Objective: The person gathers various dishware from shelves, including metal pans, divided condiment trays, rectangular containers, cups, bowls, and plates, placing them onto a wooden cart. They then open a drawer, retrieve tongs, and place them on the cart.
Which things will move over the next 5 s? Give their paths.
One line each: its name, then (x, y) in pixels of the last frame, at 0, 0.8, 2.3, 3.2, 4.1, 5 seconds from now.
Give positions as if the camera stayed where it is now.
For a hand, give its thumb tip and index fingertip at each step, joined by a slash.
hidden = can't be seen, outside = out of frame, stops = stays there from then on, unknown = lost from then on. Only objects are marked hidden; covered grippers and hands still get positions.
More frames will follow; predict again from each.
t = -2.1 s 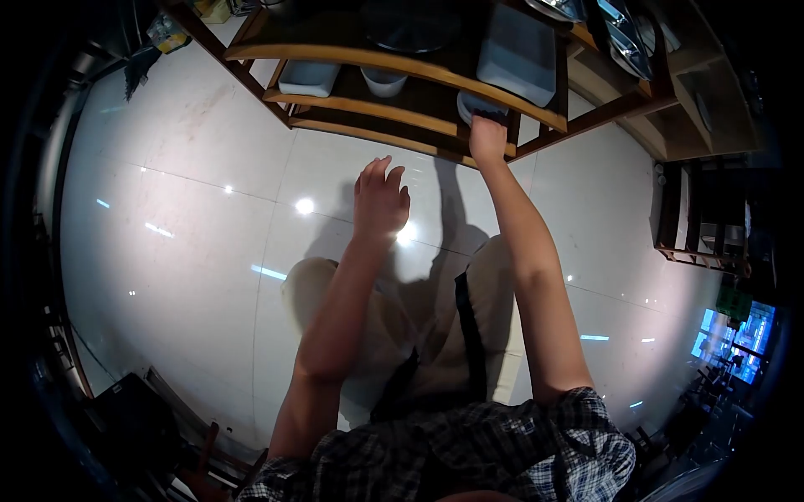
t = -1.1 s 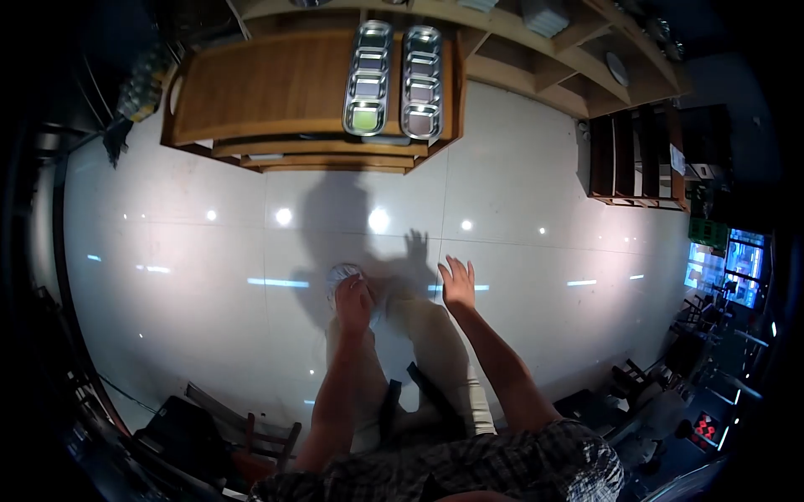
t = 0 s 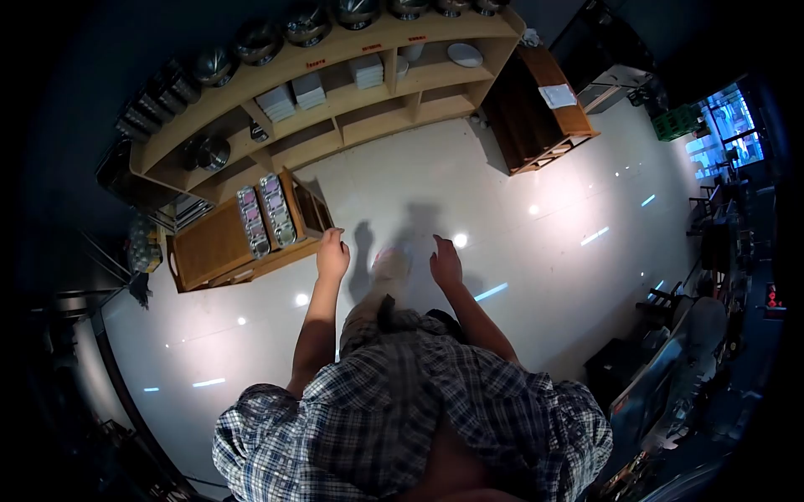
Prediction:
round white plate: (465, 54) (465, 54) (465, 55) (479, 84) (377, 285) (216, 325)
left hand: (341, 244)/(342, 230) (462, 101)/(460, 85) (451, 102)/(448, 91) (477, 111)/(478, 105) (400, 305)/(387, 289) (233, 340)/(233, 327)
right hand: (435, 252)/(436, 234) (522, 116)/(517, 107) (469, 67)/(467, 64) (499, 97)/(493, 95) (407, 265)/(396, 272) (240, 331)/(235, 331)

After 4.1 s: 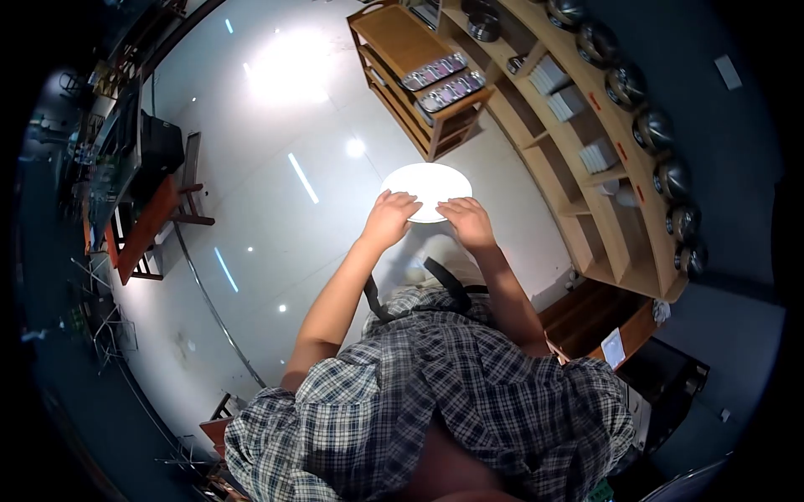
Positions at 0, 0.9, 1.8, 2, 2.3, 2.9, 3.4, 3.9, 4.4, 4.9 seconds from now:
round white plate: (426, 191) (332, 45) (320, 58) (324, 69) (338, 78) (362, 91) (382, 94) stops
left hand: (405, 220)/(420, 203) (323, 72)/(336, 70) (309, 79)/(319, 76) (312, 90)/(322, 88) (328, 96)/(336, 93) (344, 95)/(352, 87) (336, 96)/(344, 88) stops
right hand: (450, 217)/(441, 208) (336, 76)/(334, 72) (313, 83)/(316, 76) (317, 92)/(319, 86) (332, 98)/(334, 92) (358, 105)/(359, 102) (377, 101)/(379, 98) (379, 101)/(385, 98) (379, 105)/(388, 100) (375, 103)/(383, 96)

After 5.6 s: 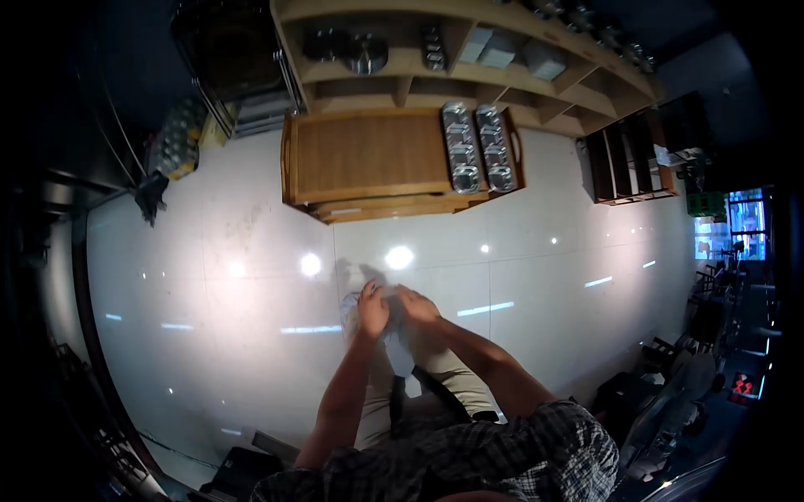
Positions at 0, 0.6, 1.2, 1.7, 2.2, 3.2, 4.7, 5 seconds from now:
wooden serving cart: (400, 158) (400, 158) (400, 158) (400, 158) (385, 175) (376, 193) (442, 204) (457, 211)
left hand: (381, 301)/(383, 288) (388, 295)/(395, 281) (573, 235)/(566, 236) (542, 184)/(538, 173) (544, 118)/(538, 109) (525, 175)/(508, 167) (585, 243)/(577, 238) (592, 248)/(588, 248)
right hand: (407, 309)/(397, 287) (499, 309)/(512, 285) (614, 259)/(616, 249) (606, 209)/(604, 202) (607, 147)/(602, 144) (595, 137)/(590, 138) (582, 221)/(572, 214) (588, 233)/(582, 231)

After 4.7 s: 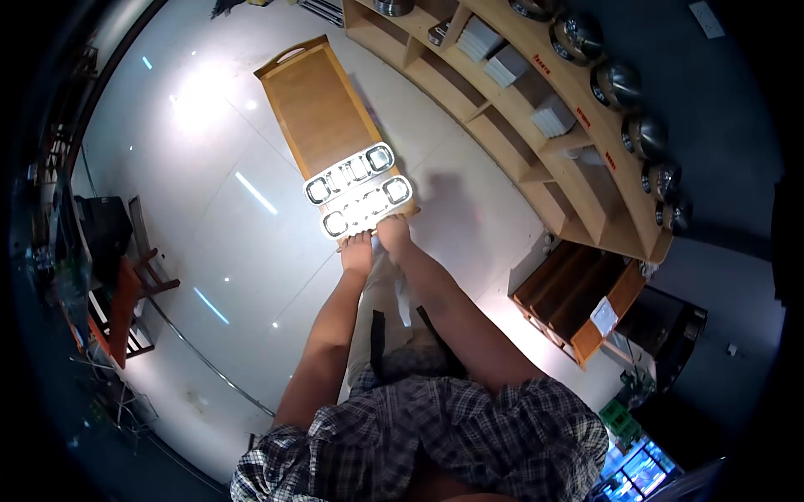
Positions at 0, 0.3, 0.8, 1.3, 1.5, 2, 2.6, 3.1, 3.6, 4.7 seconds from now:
wooden serving cart: (334, 136) (342, 154) (358, 192) (377, 232) (388, 253) (415, 303) (455, 343) (476, 364) (500, 379) (540, 397)
left hand: (367, 244)/(365, 233) (375, 260)/(373, 258) (390, 305)/(388, 303) (404, 347)/(403, 345) (420, 364)/(419, 362) (449, 398)/(449, 397) (492, 416)/(492, 415) (508, 426)/(508, 426) (533, 428)/(534, 428) (566, 427)/(565, 426)
right hand: (377, 219)/(376, 205) (387, 246)/(386, 240) (405, 302)/(404, 293) (424, 343)/(423, 341) (439, 359)/(438, 357) (463, 391)/(462, 387) (502, 407)/(500, 403) (517, 419)/(516, 414) (541, 419)/(540, 417) (574, 423)/(573, 421)

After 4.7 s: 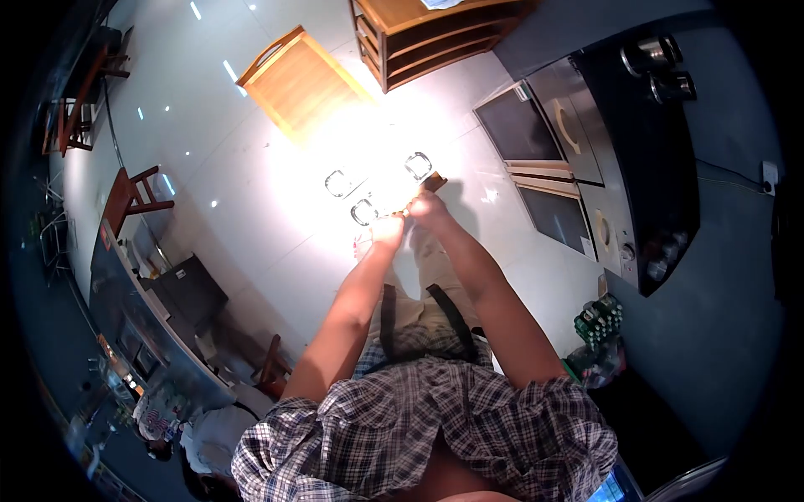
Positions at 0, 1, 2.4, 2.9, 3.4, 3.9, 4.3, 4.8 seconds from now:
wooden serving cart: (337, 123) (347, 146) stops
metal utensil drawer: (567, 123) (567, 123) (569, 118) (580, 132) (580, 137) (569, 148) (568, 146) (572, 135)
left hand: (396, 222)/(396, 223) (411, 248)/(406, 248) (534, 174)/(541, 158) (544, 163)/(560, 148) (540, 164)/(557, 150) (520, 177)/(518, 165) (523, 163)/(513, 143) (525, 164)/(523, 142)
right hand: (406, 204)/(406, 203) (420, 246)/(418, 244) (559, 152)/(570, 138) (555, 165)/(562, 152) (555, 190)/(570, 177) (530, 215)/(536, 201) (535, 208)/(536, 203) (533, 170)/(531, 161)

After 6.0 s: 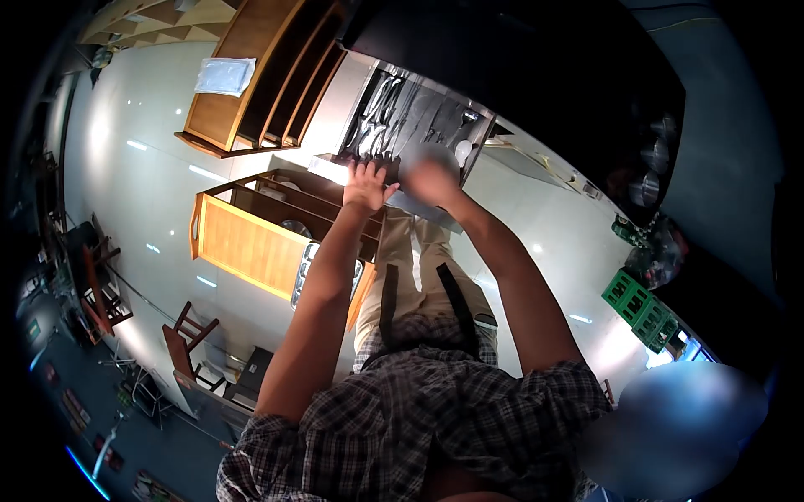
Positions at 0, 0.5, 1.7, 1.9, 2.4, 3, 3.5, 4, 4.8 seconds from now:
metal utensil drawer: (410, 138) (410, 138) (410, 138) (410, 138) (402, 148) (406, 141) (423, 112) (421, 94) (418, 125)
thin metal tongs: hidden hidden (366, 200) (363, 195) (334, 184) (337, 194) (340, 190) (345, 188) (371, 235)
left hand: (396, 185)/(383, 166) (402, 182)/(392, 145) (376, 220)/(381, 212) (374, 213)/(378, 204) (344, 212)/(353, 194) (347, 216)/(354, 203) (352, 215)/(360, 200) (356, 215)/(364, 201) (370, 251)/(381, 243)
right hand: (413, 180)/(415, 176) (449, 196)/(448, 178) (420, 164)/(419, 157) (408, 169)/(407, 162) (407, 197)/(406, 182) (414, 194)/(404, 180) (439, 148)/(432, 131) (463, 123)/(457, 104) (449, 255)/(463, 247)

